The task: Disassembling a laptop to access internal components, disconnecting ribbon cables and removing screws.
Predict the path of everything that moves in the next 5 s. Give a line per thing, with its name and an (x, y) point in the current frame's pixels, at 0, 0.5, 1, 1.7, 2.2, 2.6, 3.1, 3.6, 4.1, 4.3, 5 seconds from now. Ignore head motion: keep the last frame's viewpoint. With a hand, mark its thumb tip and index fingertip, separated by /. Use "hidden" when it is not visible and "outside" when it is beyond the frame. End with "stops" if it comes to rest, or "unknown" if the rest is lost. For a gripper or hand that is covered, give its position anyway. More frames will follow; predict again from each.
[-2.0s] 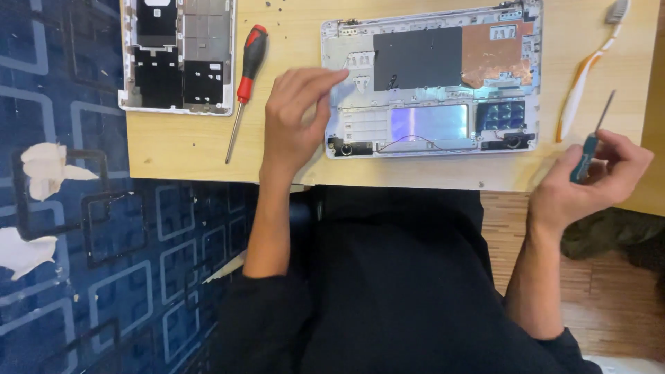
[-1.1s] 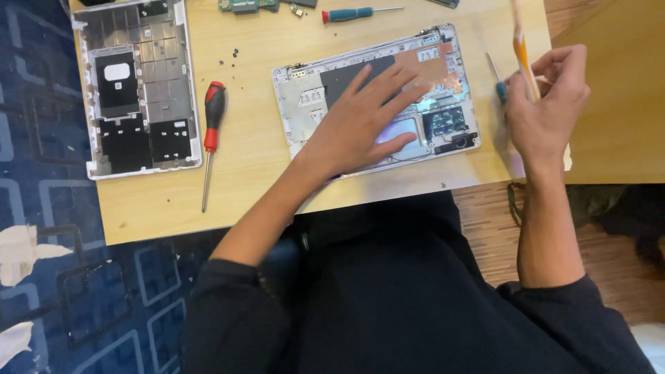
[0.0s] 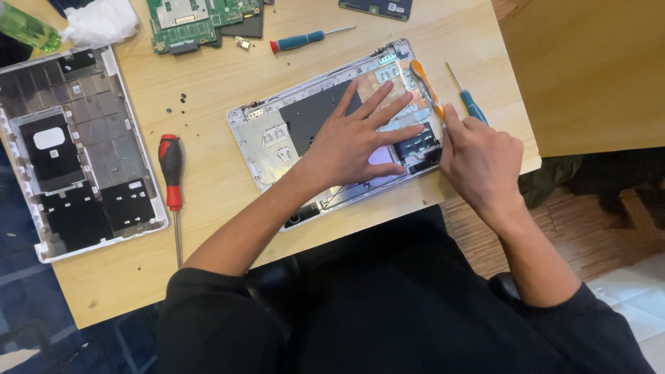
orange and white toothbrush: (439, 110) (472, 138) (440, 97) (441, 103) (451, 123) (445, 107) (426, 131) (435, 118) (433, 95) (433, 86) (432, 91)
left hand: (406, 171)/(422, 130) (405, 175)/(424, 127) (404, 172)/(422, 119) (403, 175)/(422, 119) (404, 173)/(422, 116) (405, 174)/(421, 112) (405, 177)/(383, 124) (404, 178)/(396, 113) (405, 180)/(400, 108) (403, 182)/(398, 111) (406, 183)/(401, 114)
right hand: (451, 134)/(446, 111) (478, 151)/(473, 136) (449, 116)/(445, 88) (456, 132)/(448, 97) (463, 144)/(455, 110) (456, 132)/(449, 100) (451, 154)/(438, 124) (455, 148)/(445, 114) (444, 114)/(438, 79) (451, 109)/(439, 71) (447, 112)/(442, 79)

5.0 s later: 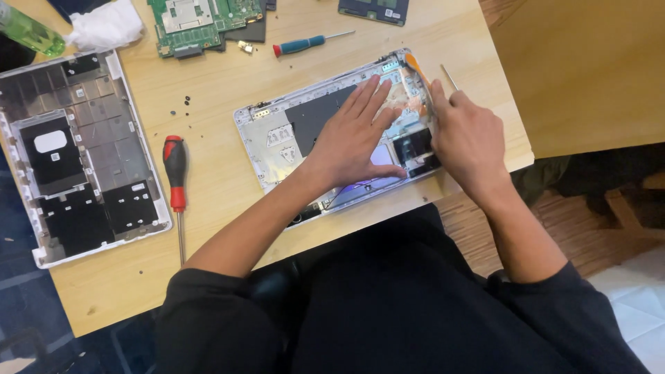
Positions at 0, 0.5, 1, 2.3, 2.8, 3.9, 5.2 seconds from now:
orange and white toothbrush: (430, 91) (429, 89) (431, 89) (433, 75) (419, 74) (344, 73) (262, 106)
left hand: (408, 179)/(401, 113) (407, 179)/(401, 112) (409, 180)/(401, 112) (411, 177)/(398, 112) (410, 176)/(397, 112) (393, 170)/(402, 127) (384, 171)/(369, 147)
right hand: (445, 111)/(440, 80) (447, 112)/(438, 78) (447, 113)/(441, 80) (448, 91)/(430, 74) (433, 92)/(419, 71) (353, 73)/(341, 68) (287, 110)/(281, 108)

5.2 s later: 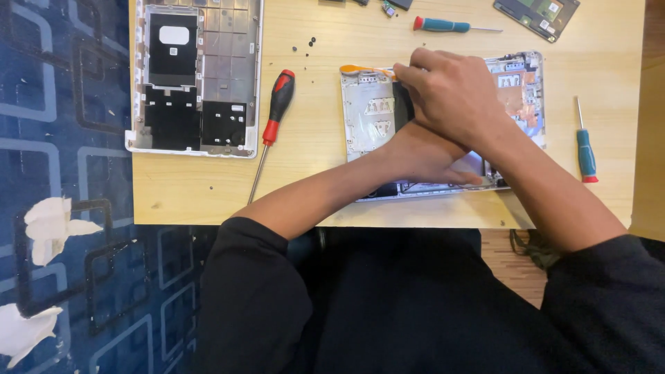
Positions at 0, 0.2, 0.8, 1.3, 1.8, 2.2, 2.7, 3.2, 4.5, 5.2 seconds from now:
orange and white toothbrush: (389, 73) (391, 86) (393, 80) (384, 95) (392, 81) (387, 91) (427, 81) (576, 169) (615, 142) (648, 169)
white ASUS laptop body: (444, 127) (446, 125) (444, 127) (444, 126) (447, 125) (444, 127) (450, 124) (462, 127) (469, 115) (499, 172)
left hand: (479, 181)/(465, 152) (480, 174)/(465, 153) (479, 175)/(459, 156) (473, 178)/(486, 120) (474, 177)/(468, 145) (476, 178)/(476, 131) (478, 172)/(494, 138) (442, 185)/(454, 108) (376, 68)/(374, 85) (409, 227)/(416, 219)
right hand: (412, 85)/(405, 81) (409, 92)/(407, 97) (405, 90)/(404, 93) (397, 97)/(394, 95) (408, 87)/(406, 88) (406, 86)/(400, 92) (454, 81)/(452, 83) (574, 181)/(570, 169) (555, 153)/(581, 117) (634, 175)/(632, 162)

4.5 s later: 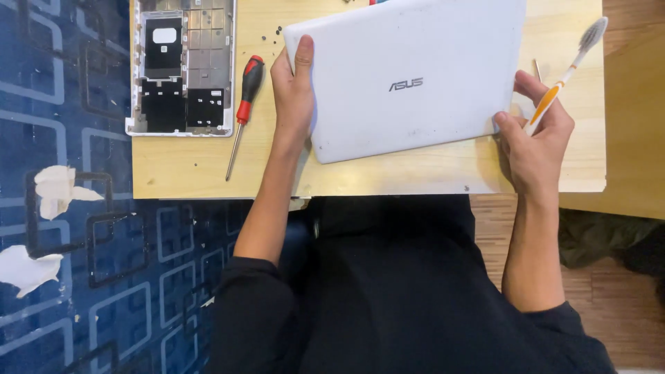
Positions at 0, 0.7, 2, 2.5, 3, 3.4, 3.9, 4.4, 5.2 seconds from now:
orange and white toothbrush: (552, 93) (593, 120) (523, 116) (511, 82) (516, 91) (569, 138) (538, 157) (530, 156) (562, 200)
white ASUS laptop body: (405, 78) (438, 130) (409, 126) (410, 121) (411, 122) (416, 120) (413, 123) (416, 120) (414, 106)
left hand: (306, 37)/(317, 58) (350, 183)/(356, 174) (458, 125)/(458, 107) (458, 124)/(460, 109) (459, 123)/(462, 110) (460, 119)/(478, 106) (458, 118)/(478, 103) (458, 121)/(481, 102) (456, 100)/(475, 83)
right hand: (498, 111)/(519, 74) (578, 126)/(581, 116) (533, 128)/(522, 116) (521, 98)/(514, 91) (520, 114)/(522, 101) (576, 146)/(571, 139) (548, 178)/(547, 157) (538, 170)/(534, 157) (562, 206)/(564, 194)

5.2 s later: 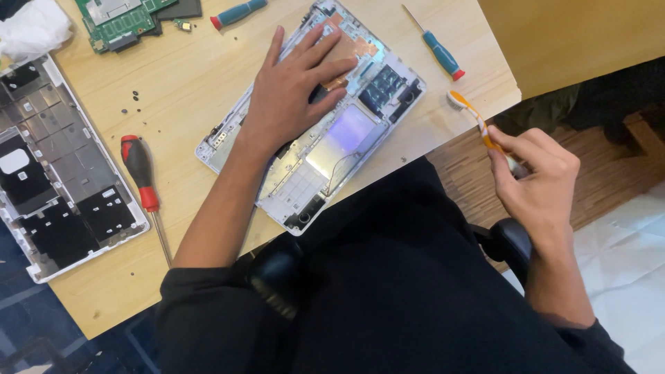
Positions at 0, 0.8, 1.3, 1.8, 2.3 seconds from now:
orange and white toothbrush: (488, 138) (433, 105) (431, 114) (408, 146) (417, 140)
white ASUS laptop body: (311, 114) (298, 106) (297, 109) stops
left hand: (346, 90)/(356, 65) (329, 81)/(339, 54) (327, 82)/(336, 55) (326, 83)/(331, 58) (325, 81)/(331, 57)
right hand: (491, 143)/(487, 132) (442, 133)/(437, 111) (439, 142)/(433, 122) (427, 161)/(411, 146) (436, 137)/(423, 135)

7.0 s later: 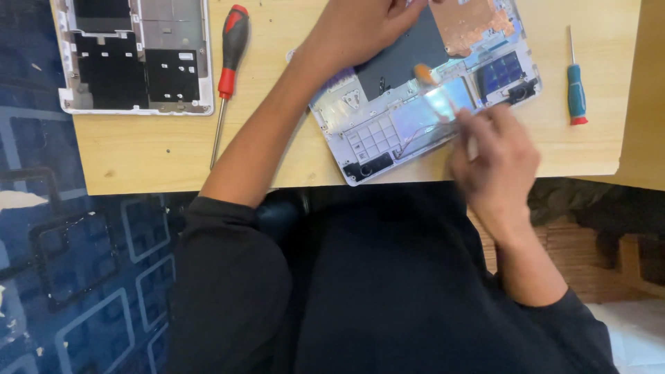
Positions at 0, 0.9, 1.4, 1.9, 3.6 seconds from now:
orange and white toothbrush: (453, 109) (444, 88) (395, 111) (429, 96) (512, 250)
white ASUS laptop body: (416, 73) (416, 63) (417, 61) (418, 58) outside
left hand: outside/(391, 18) outside unknown
right hand: (463, 126)/(459, 116) (452, 100)/(448, 95) (421, 108)/(405, 103) (447, 97)/(432, 87) (495, 249)/(509, 260)

